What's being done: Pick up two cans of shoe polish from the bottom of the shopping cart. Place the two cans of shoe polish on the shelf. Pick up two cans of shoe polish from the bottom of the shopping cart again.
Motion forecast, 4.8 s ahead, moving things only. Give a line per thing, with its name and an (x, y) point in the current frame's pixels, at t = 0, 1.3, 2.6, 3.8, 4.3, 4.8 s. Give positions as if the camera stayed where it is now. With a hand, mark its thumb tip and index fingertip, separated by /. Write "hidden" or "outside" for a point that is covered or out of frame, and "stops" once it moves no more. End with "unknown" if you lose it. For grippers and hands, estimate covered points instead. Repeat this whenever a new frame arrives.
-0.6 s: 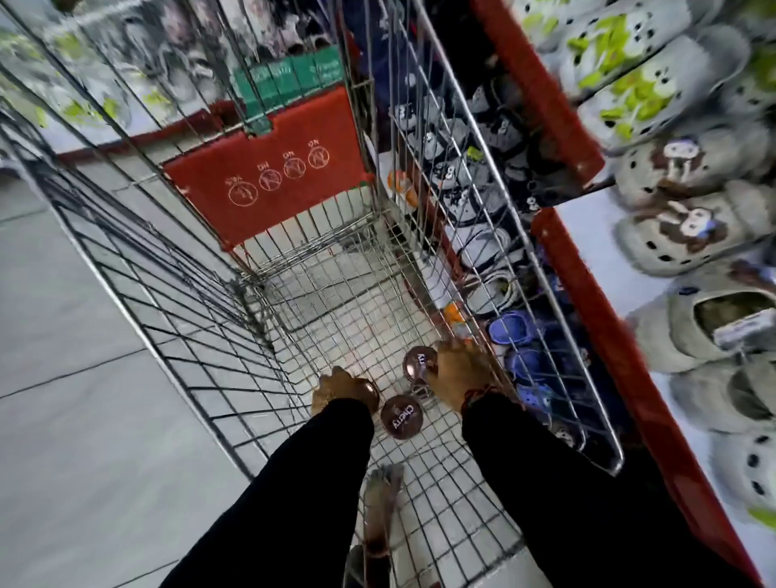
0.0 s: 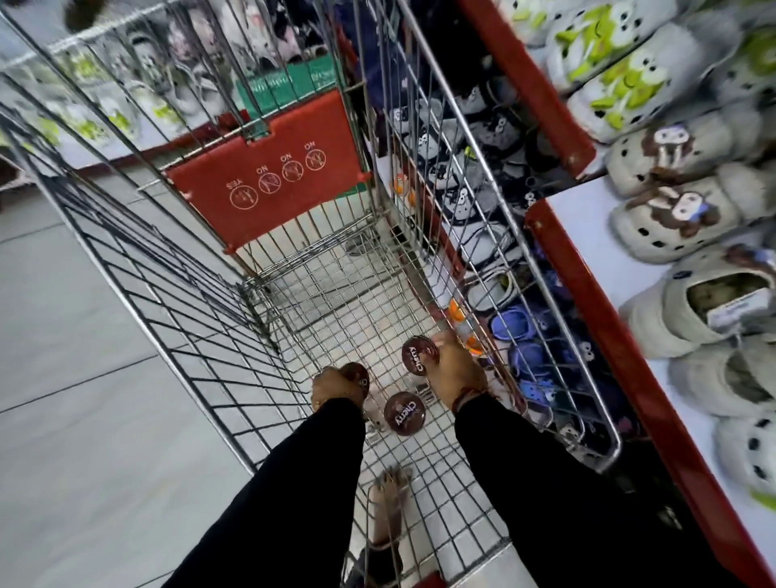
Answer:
round maroon Cherry shoe polish can: hidden hidden hidden (588, 578) (469, 383) (461, 376)

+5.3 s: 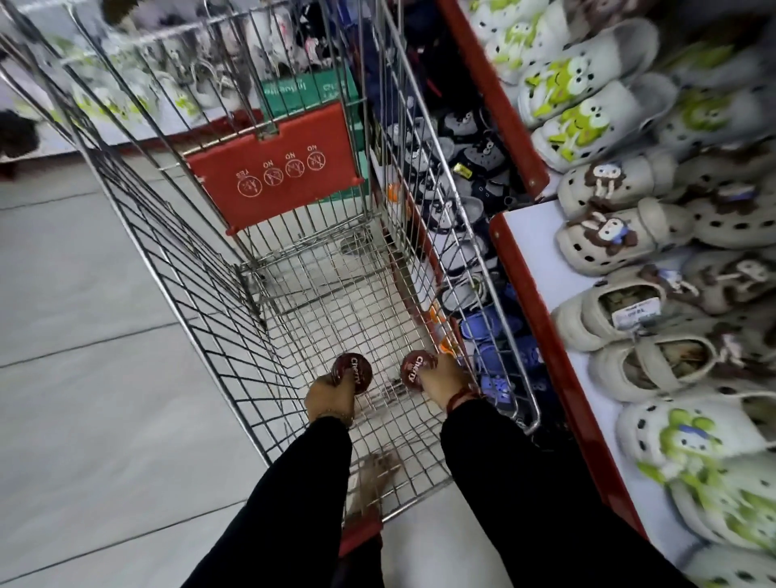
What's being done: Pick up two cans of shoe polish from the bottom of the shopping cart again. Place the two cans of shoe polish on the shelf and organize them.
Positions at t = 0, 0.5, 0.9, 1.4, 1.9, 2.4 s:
round maroon Cherry shoe polish can: (352, 372) (466, 415) hidden hidden hidden hidden
round maroon Cherry shoe polish can: (420, 370) (678, 516) hidden hidden hidden hidden
left hand: (350, 366)/(344, 383) (456, 415)/(433, 410) unknown
right hand: (425, 371)/(434, 362) (660, 452)/(630, 462) unknown

